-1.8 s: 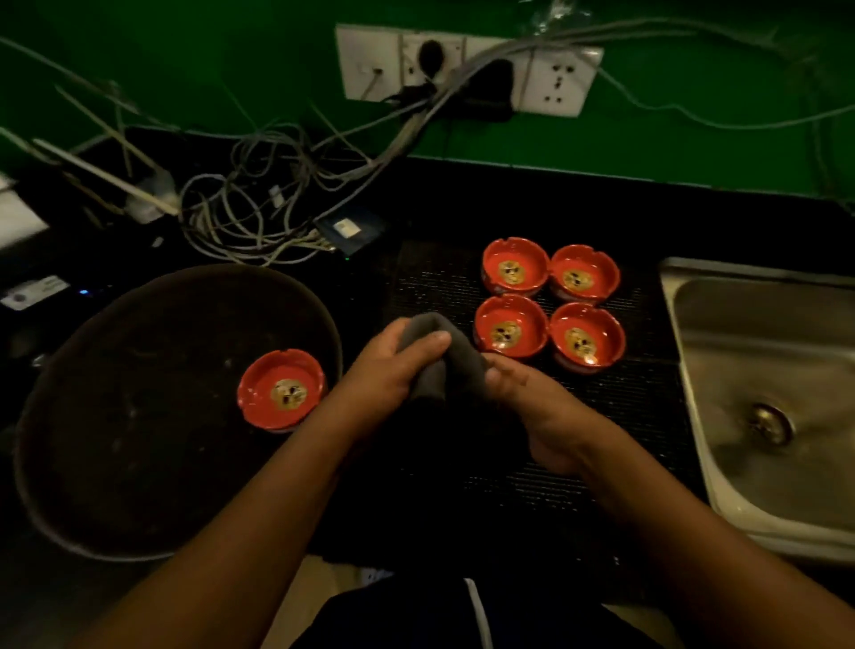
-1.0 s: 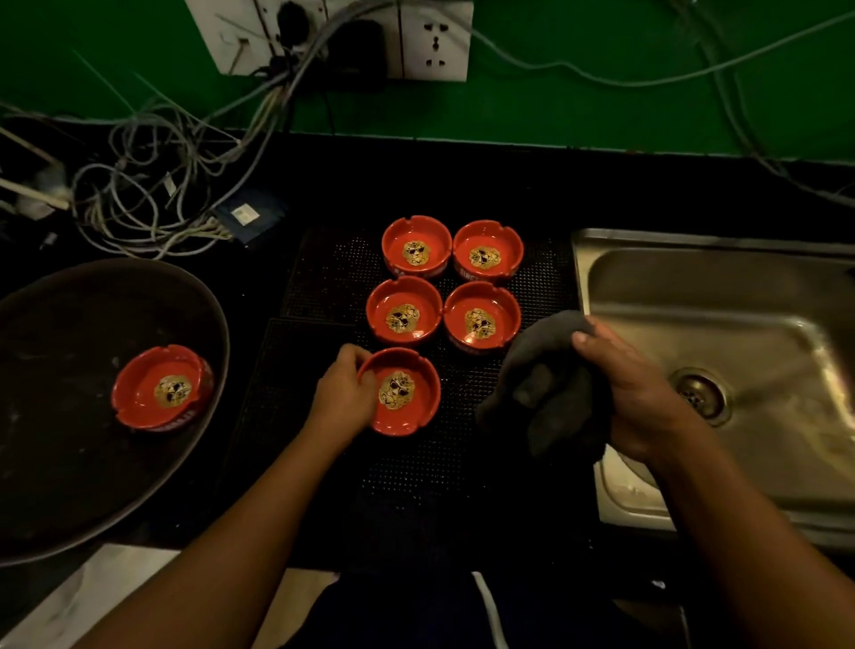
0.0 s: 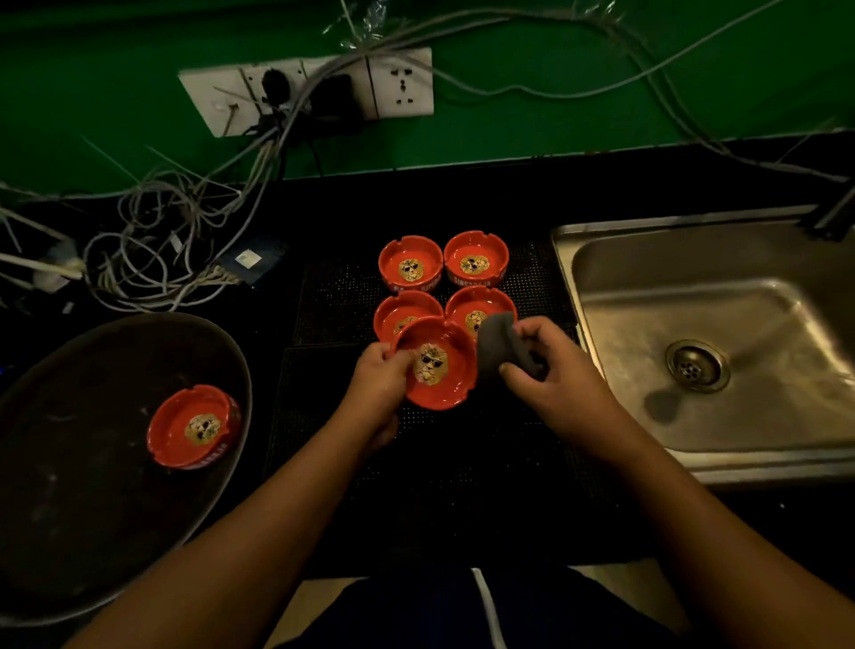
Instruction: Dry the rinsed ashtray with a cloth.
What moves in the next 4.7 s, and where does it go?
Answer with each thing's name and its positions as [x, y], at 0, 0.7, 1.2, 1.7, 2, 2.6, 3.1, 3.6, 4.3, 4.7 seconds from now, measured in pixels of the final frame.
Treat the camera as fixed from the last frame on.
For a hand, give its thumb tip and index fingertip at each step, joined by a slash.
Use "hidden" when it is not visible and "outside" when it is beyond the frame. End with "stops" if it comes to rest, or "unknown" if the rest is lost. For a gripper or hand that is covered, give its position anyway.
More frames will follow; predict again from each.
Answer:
dark gray cloth: [504, 348] [390, 375] [384, 356] [389, 428] [380, 414] [399, 363] [424, 358] [412, 410] [453, 472] [392, 363]
red ceramic ashtray: [434, 363] [394, 393] [380, 390] [399, 393] [391, 375] [392, 399] [391, 381] [389, 390] [418, 401] [422, 414]
left hand: [415, 347]/[409, 344] [380, 337]/[435, 359] [366, 322]/[418, 356] [386, 343]/[435, 372] [375, 328]/[427, 360] [383, 339]/[431, 365] [376, 329]/[426, 350] [387, 337]/[432, 358] [354, 334]/[391, 366] [388, 371]/[428, 391]
right hand: [498, 366]/[499, 336] [386, 399]/[373, 366] [374, 411]/[344, 362] [374, 412]/[362, 414] [379, 404]/[352, 374] [397, 405]/[370, 367] [400, 393]/[404, 356] [428, 371]/[403, 343] [434, 380]/[434, 351] [442, 384]/[438, 369]

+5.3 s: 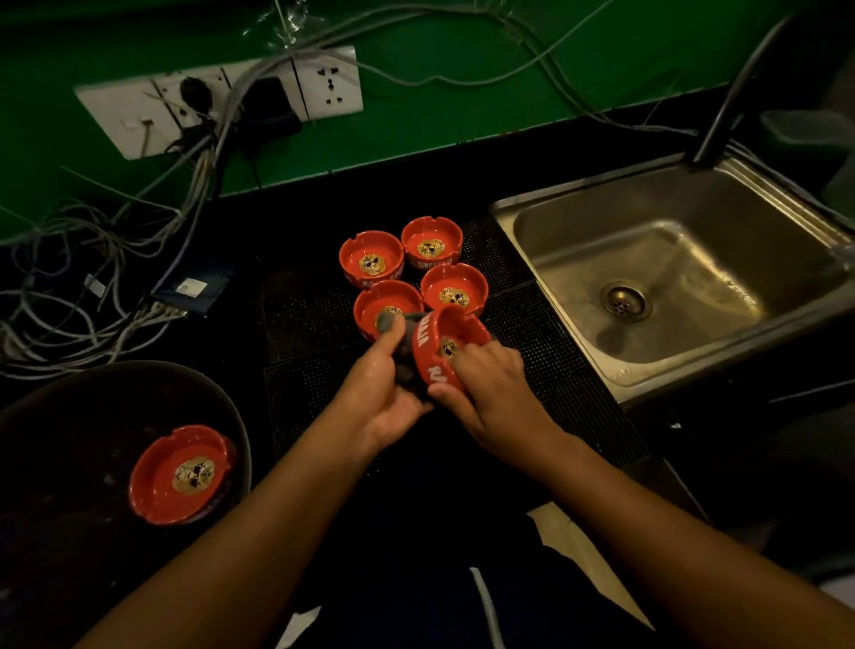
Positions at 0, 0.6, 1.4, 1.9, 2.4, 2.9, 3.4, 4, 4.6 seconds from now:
dark gray cloth: [405, 348] [437, 325] [488, 299] [423, 344] [418, 343] [422, 341] [423, 351] [435, 340] [476, 321]
red ceramic ashtray: [450, 349] [469, 362] [460, 382] [469, 361] [461, 347] [459, 345] [462, 365] [457, 405] [459, 382]
left hand: [404, 312]/[440, 330] [455, 316]/[438, 295] [486, 287]/[480, 268] [436, 285]/[469, 307] [430, 284]/[455, 297] [428, 287]/[449, 301] [439, 304]/[456, 318] [450, 312]/[470, 345] [416, 324]/[427, 354]
right hand: [430, 379]/[445, 371] [483, 314]/[448, 329] [478, 309]/[451, 320] [475, 284]/[454, 320] [502, 275]/[469, 334] [502, 288]/[474, 329] [500, 286]/[481, 304] [472, 320]/[446, 320] [506, 319]/[479, 325]

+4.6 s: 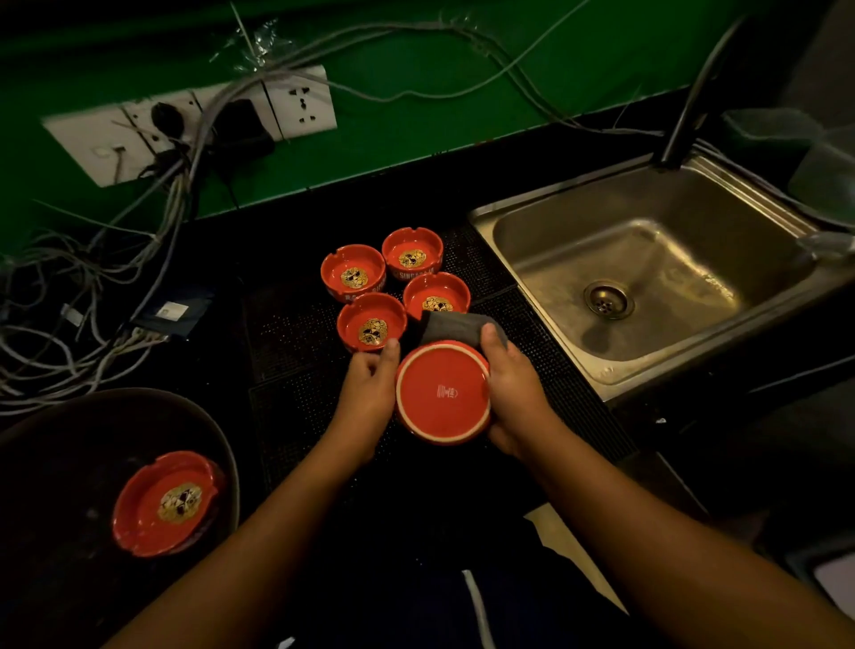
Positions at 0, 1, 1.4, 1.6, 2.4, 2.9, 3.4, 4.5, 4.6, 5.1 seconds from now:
dark gray cloth: [457, 329] [418, 327] [467, 340] [468, 349] [414, 351] [418, 334] [404, 377] [386, 354] [408, 343] [451, 381]
red ceramic ashtray: [444, 391] [429, 386] [431, 376] [422, 358] [390, 344] [392, 350] [392, 355] [384, 342] [393, 351] [404, 358]
left hand: [397, 335]/[411, 365] [395, 317]/[424, 348] [393, 302]/[420, 323] [373, 306]/[409, 318] [350, 295]/[430, 316] [360, 297]/[428, 307] [374, 296]/[429, 322] [356, 293]/[410, 306] [365, 300]/[417, 313] [372, 293]/[431, 325]
right hand: [486, 326]/[460, 334] [447, 316]/[429, 339] [475, 292]/[435, 326] [474, 284]/[432, 329] [432, 381]/[425, 345] [409, 345]/[411, 306] [402, 388]/[368, 378] [396, 360]/[368, 352] [415, 347]/[391, 337] [419, 414]/[416, 391]

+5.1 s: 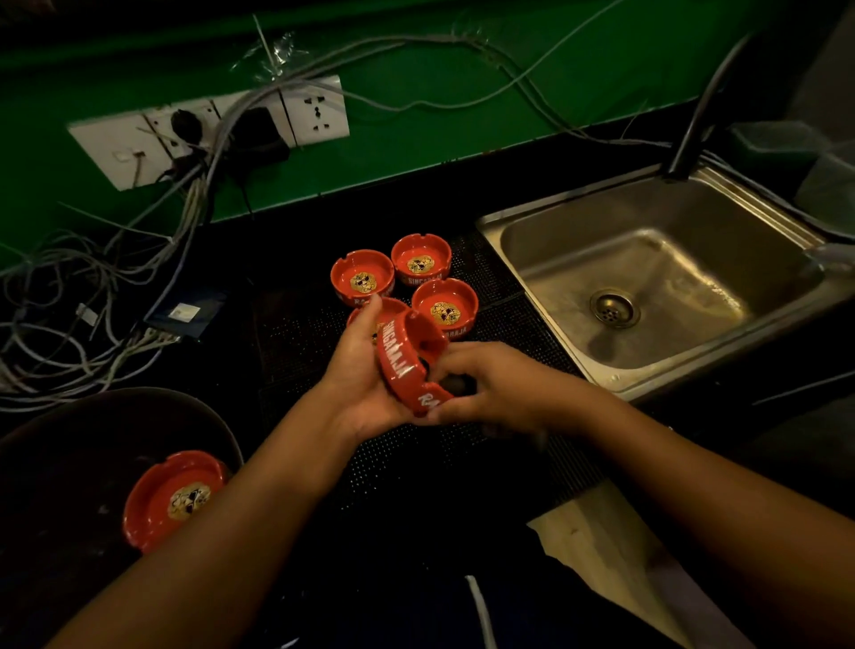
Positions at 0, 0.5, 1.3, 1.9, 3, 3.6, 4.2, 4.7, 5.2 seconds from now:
dark gray cloth: [461, 385] [513, 352] [373, 359] [293, 446] [401, 374] [467, 406] [486, 416] [517, 349] [496, 317]
red ceramic ashtray: [414, 361] [435, 386] [340, 391] [112, 418] [148, 438] stops
red ceramic ashtray: [371, 313] [371, 313] [371, 313] [371, 313] [371, 313] [383, 344] [410, 320] [414, 332] [417, 342]
left hand: [384, 297]/[441, 330] [395, 339]/[428, 361] [290, 361]/[331, 373] [160, 432]/[151, 419] [334, 346]/[329, 340] [353, 350]/[347, 329] [380, 342]/[393, 309] [394, 331]/[384, 310] [403, 343]/[400, 333]
right hand: [428, 417]/[426, 394] [509, 290]/[499, 305] [371, 364]/[363, 337] [274, 435]/[269, 424] [409, 335]/[396, 337] [496, 356]/[475, 356] [493, 372]/[491, 355] [514, 310]/[518, 294] [499, 283]/[508, 241]

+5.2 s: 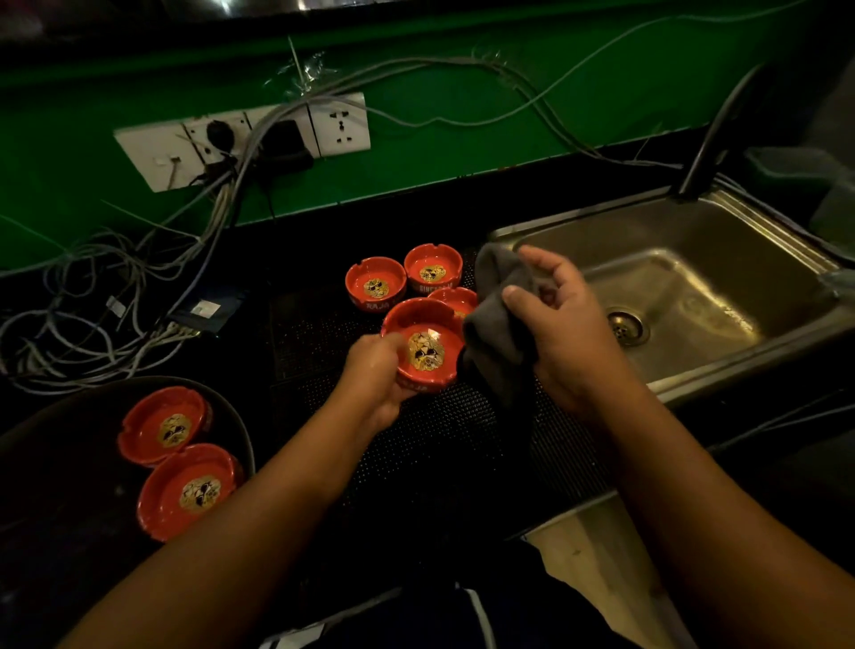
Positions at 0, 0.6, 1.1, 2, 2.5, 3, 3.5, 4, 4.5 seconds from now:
dark gray cloth: [500, 321] [432, 347] [431, 359] [412, 380] [437, 352] [410, 353] [437, 368] [481, 333] [458, 331]
red ceramic ashtray: [423, 344] [423, 370] [416, 377] [405, 378] [421, 369] [408, 349] [423, 376] [426, 366] [443, 386]
left hand: [411, 345]/[409, 336] [404, 329]/[443, 339] [398, 327]/[457, 342] [394, 329]/[441, 356] [421, 308]/[437, 305] [383, 301]/[437, 323] [408, 325]/[452, 349] [392, 317]/[446, 336] [411, 331]/[457, 356]
right hand: [503, 289]/[514, 250] [438, 351]/[430, 318] [426, 393]/[411, 333] [428, 400]/[388, 365] [430, 331]/[433, 337] [423, 373]/[389, 339] [435, 380]/[446, 382] [489, 320]/[470, 320] [450, 371]/[441, 358]

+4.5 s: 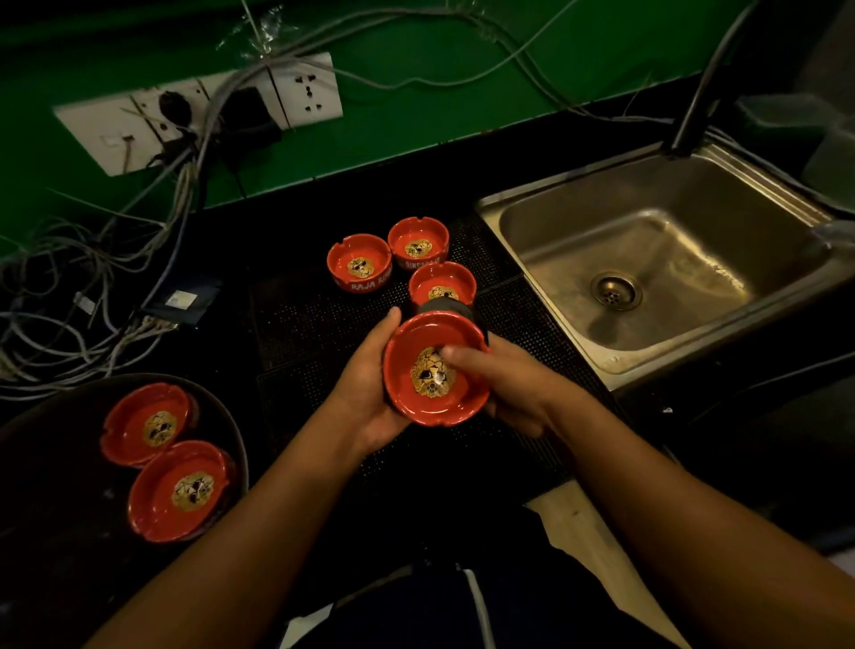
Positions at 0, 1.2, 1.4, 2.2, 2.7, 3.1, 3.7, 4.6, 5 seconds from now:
dark gray cloth: [448, 309] [417, 292] [438, 306] [438, 307] [426, 379] [456, 347] [494, 304] [467, 295] [487, 289]
red ceramic ashtray: [436, 368] [444, 360] [469, 336] [466, 331] [448, 355] [477, 344] [530, 352] [503, 338] [510, 349]
left hand: [398, 312]/[448, 335] [428, 309]/[425, 295] [459, 335]/[465, 320] [446, 319]/[464, 312] [431, 299]/[476, 323] [451, 314]/[473, 323] [495, 334]/[497, 302] [465, 316]/[460, 286] [494, 311]/[476, 289]
right hand: [442, 352]/[431, 338] [449, 308]/[415, 328] [476, 287]/[442, 306] [470, 280]/[447, 298] [426, 327]/[449, 278] [483, 305]/[495, 289] [502, 317]/[489, 271] [488, 300]/[491, 295] [491, 316]/[481, 310]

